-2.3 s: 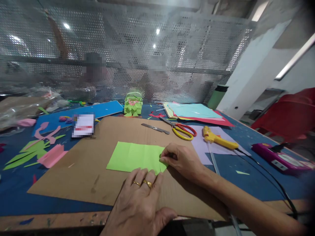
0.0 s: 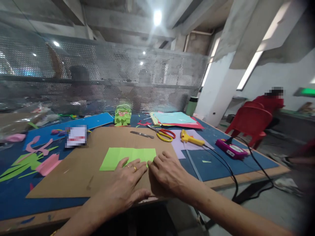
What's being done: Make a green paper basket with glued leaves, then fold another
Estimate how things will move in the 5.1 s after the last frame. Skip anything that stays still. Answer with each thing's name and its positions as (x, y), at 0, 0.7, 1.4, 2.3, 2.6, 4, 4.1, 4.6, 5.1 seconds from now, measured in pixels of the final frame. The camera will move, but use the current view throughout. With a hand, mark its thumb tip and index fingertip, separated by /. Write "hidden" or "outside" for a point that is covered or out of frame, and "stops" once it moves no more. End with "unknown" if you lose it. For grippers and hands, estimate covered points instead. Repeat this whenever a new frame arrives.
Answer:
left hand: (149, 190)/(150, 167) (150, 179)/(148, 177) (147, 167)/(140, 175) (144, 173)/(142, 174) (145, 171)/(142, 175) (143, 173)/(142, 175) (143, 173)/(142, 175) (143, 174)/(141, 176) (140, 164)/(142, 167)
right hand: (154, 171)/(153, 169) (155, 159)/(157, 162) (150, 162)/(154, 158) (151, 162)/(154, 159) (150, 164)/(153, 163) (157, 158)/(159, 158) (158, 158)/(160, 157) (159, 152)/(161, 154) (155, 166)/(156, 170)

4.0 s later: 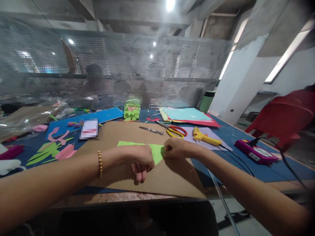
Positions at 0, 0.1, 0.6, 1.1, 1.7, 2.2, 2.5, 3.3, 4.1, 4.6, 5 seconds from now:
left hand: (151, 171)/(150, 172) (151, 170)/(150, 173) (151, 171)/(149, 173) (148, 161)/(150, 164) (151, 174)/(152, 174) (148, 171)/(156, 166) (151, 167)/(159, 162) (148, 169)/(158, 166) (144, 170)/(159, 165) (146, 170)/(158, 165) (149, 170)/(158, 166)
right hand: (166, 156)/(168, 156) (167, 156)/(169, 156) (168, 150)/(170, 152) (164, 164)/(165, 169) (163, 167)/(165, 171) (165, 165)/(164, 169) (165, 166)/(164, 170) (168, 170)/(156, 167) (169, 163)/(167, 164) (162, 168)/(159, 170) (165, 168)/(159, 168)

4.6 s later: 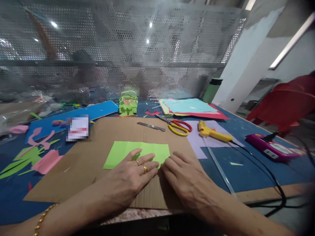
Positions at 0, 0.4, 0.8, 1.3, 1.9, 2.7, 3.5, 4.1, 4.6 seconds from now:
folded lime green paper sheet: (137, 154) (138, 154) (137, 154) (139, 157) (144, 159) (147, 169) (150, 163) stops
left hand: (147, 178)/(161, 171) (151, 179)/(162, 173) (150, 178)/(162, 172) (105, 178)/(122, 168) (127, 196)/(142, 190) (139, 206)/(149, 202) (134, 179)/(137, 188) stops
right hand: (166, 173)/(163, 176) (169, 173)/(163, 174) (169, 174)/(161, 172) (170, 175)/(156, 170) (162, 186)/(147, 173) (159, 207)/(150, 198) (161, 209)/(151, 193) (165, 210)/(153, 192) (160, 206)/(151, 191)

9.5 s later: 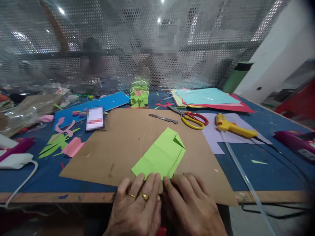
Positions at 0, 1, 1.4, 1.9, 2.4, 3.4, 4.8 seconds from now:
left hand: (159, 195)/(163, 179) (158, 199)/(157, 181) (153, 201)/(152, 183) (148, 195)/(145, 181) (166, 201)/(163, 181) (165, 201)/(166, 179) (157, 179)/(160, 179)
right hand: (169, 193)/(163, 183) (165, 193)/(162, 181) (167, 195)/(162, 180) (167, 193)/(163, 179) (170, 195)/(163, 184) (169, 201)/(167, 181) (171, 192)/(167, 180)

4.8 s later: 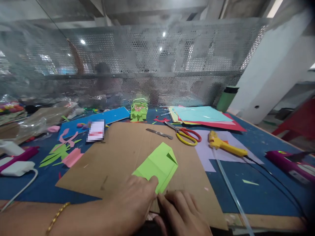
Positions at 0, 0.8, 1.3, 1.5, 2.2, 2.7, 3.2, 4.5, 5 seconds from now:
folded lime green paper sheet: (157, 168) (157, 168) (157, 169) (158, 169) (156, 170) (155, 170) (148, 167) (145, 167) (146, 166)
left hand: (148, 195)/(150, 195) (152, 195)/(149, 196) (150, 198)/(148, 203) (150, 198)/(149, 200) (143, 202)/(142, 201) (137, 202)/(138, 196) (128, 197)/(128, 192) (144, 219)/(138, 190) (149, 225)/(146, 189)
right hand: (160, 210)/(157, 196) (159, 213)/(157, 194) (160, 211)/(157, 196) (159, 213)/(157, 196) (159, 213)/(157, 195) (159, 213)/(157, 194) (154, 207)/(154, 194) (145, 211)/(146, 187) (144, 213)/(146, 189)

